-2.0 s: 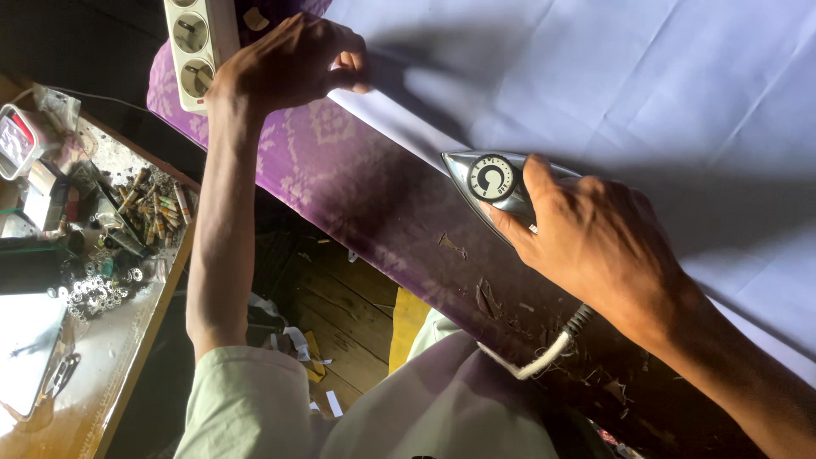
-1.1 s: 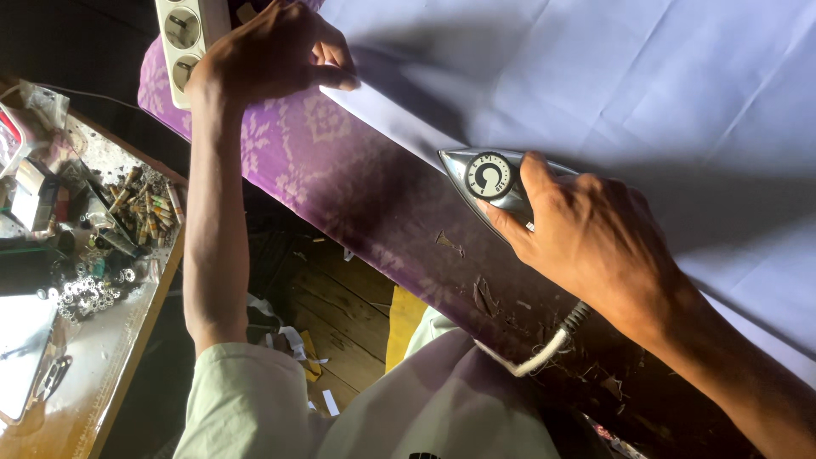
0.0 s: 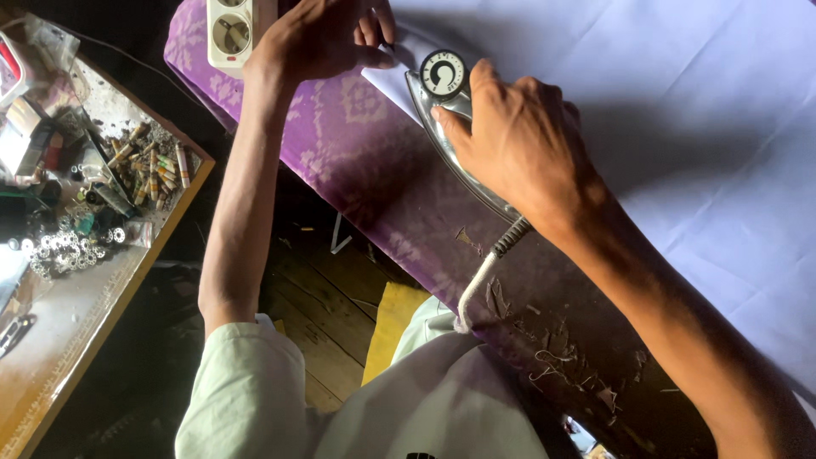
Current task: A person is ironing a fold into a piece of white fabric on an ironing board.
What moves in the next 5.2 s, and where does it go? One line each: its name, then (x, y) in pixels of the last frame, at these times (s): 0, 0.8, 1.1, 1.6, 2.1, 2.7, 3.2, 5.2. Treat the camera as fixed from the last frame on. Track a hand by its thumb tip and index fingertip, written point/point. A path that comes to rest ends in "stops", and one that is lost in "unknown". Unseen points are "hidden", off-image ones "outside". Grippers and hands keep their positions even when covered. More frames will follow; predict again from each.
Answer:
steel clothes iron with dial: (474, 140) (491, 172) (506, 189) (472, 157) (409, 95) (431, 122) (586, 253) (693, 371)
left hand: (390, 62)/(389, 42) (366, 87)/(358, 53) (376, 68)/(356, 64) (383, 60)/(358, 65) (317, 64)/(321, 35) (345, 87)/(346, 35) (442, 127)/(442, 63) (418, 61)/(429, 41)
right hand: (435, 108)/(482, 103) (453, 143)/(495, 138) (476, 173)/(537, 176) (438, 135)/(482, 126) (369, 65)/(413, 36) (391, 83)/(437, 62) (565, 214)/(626, 210) (726, 384)/(703, 366)

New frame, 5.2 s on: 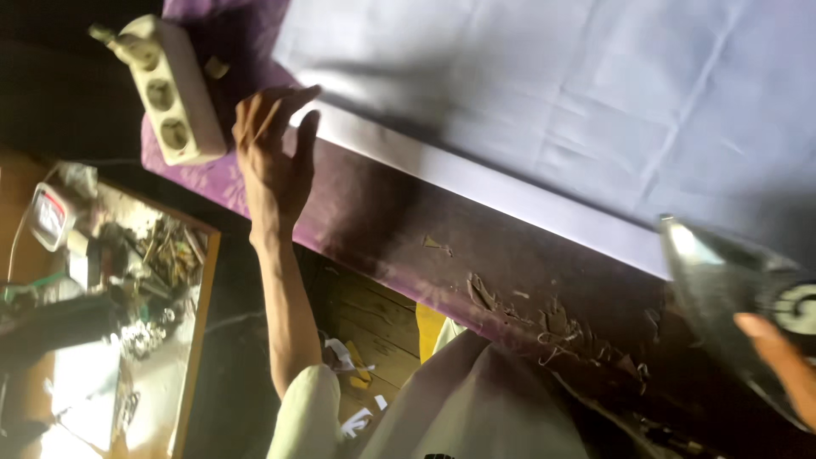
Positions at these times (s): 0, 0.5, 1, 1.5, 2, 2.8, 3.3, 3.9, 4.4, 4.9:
steel clothes iron with dial: (746, 312) (606, 262) (580, 245) (514, 210) (492, 199) (359, 152) (387, 183) (436, 211) (396, 184) (379, 174)
white fabric: (612, 96) (574, 77) (560, 77) (534, 64) (524, 68) (502, 70) (505, 75) (560, 87) (573, 89) (556, 99)
left hand: (312, 112)/(313, 91) (348, 137)/(352, 121) (349, 127)/(348, 119) (309, 116)/(308, 103) (307, 112)/(302, 108) (262, 103)/(264, 94) (260, 119)/(272, 102) (314, 127)/(312, 114) (315, 113)/(310, 111) (301, 144)/(275, 126)
right hand: (786, 320)/(759, 303) (577, 286)/(626, 274) (553, 263)/(615, 254) (491, 225)/(540, 195) (467, 213)/(523, 191) (313, 135)/(354, 115) (342, 160)/(384, 145) (394, 197)/(448, 181) (360, 170)/(397, 153) (334, 160)/(377, 134)

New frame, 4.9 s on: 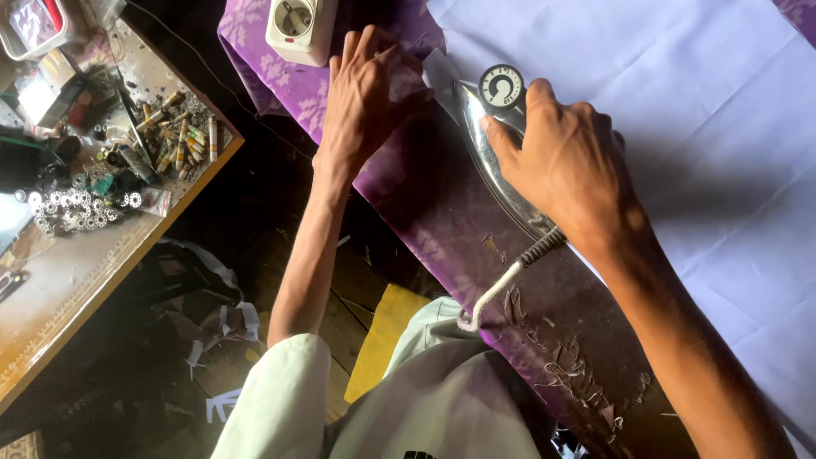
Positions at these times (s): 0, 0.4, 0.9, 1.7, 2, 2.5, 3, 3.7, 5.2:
steel clothes iron with dial: (516, 156) (518, 156) (519, 157) (493, 122) (482, 126) (480, 132) (594, 262) (706, 425) outside
left hand: (425, 92)/(416, 62) (431, 89)/(429, 67) (430, 82)/(425, 44) (434, 121)/(432, 85) (409, 108)/(407, 72) (414, 112)/(406, 57) (474, 129)/(459, 71) (562, 193)/(578, 131) (673, 420)/(720, 381)
right hand: (486, 122)/(532, 119) (487, 123)/(535, 121) (486, 121)/(535, 123) (463, 77)/(503, 81) (454, 80)/(485, 76) (448, 101)/(491, 65) (585, 227)/(630, 220) (702, 404)/(732, 454) outside

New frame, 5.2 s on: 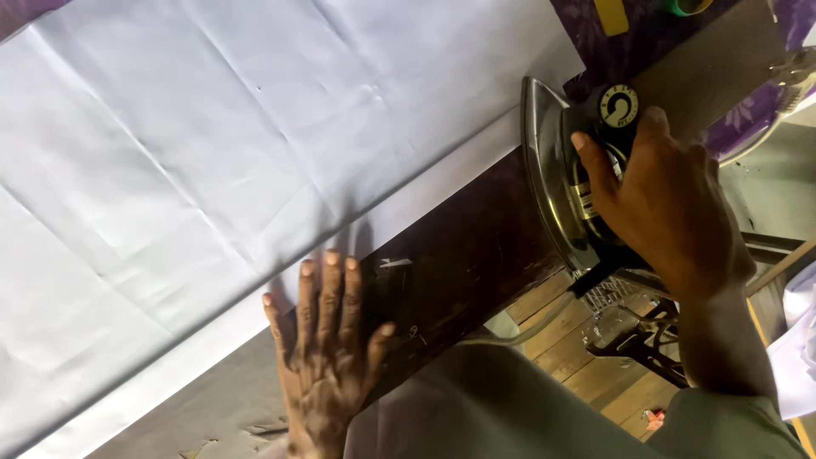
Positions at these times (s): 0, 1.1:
steel clothes iron with dial: (589, 179) (769, 71)
left hand: (361, 336)/(331, 270) (408, 316)/(359, 247)
right hand: (578, 144)/(628, 154) outside

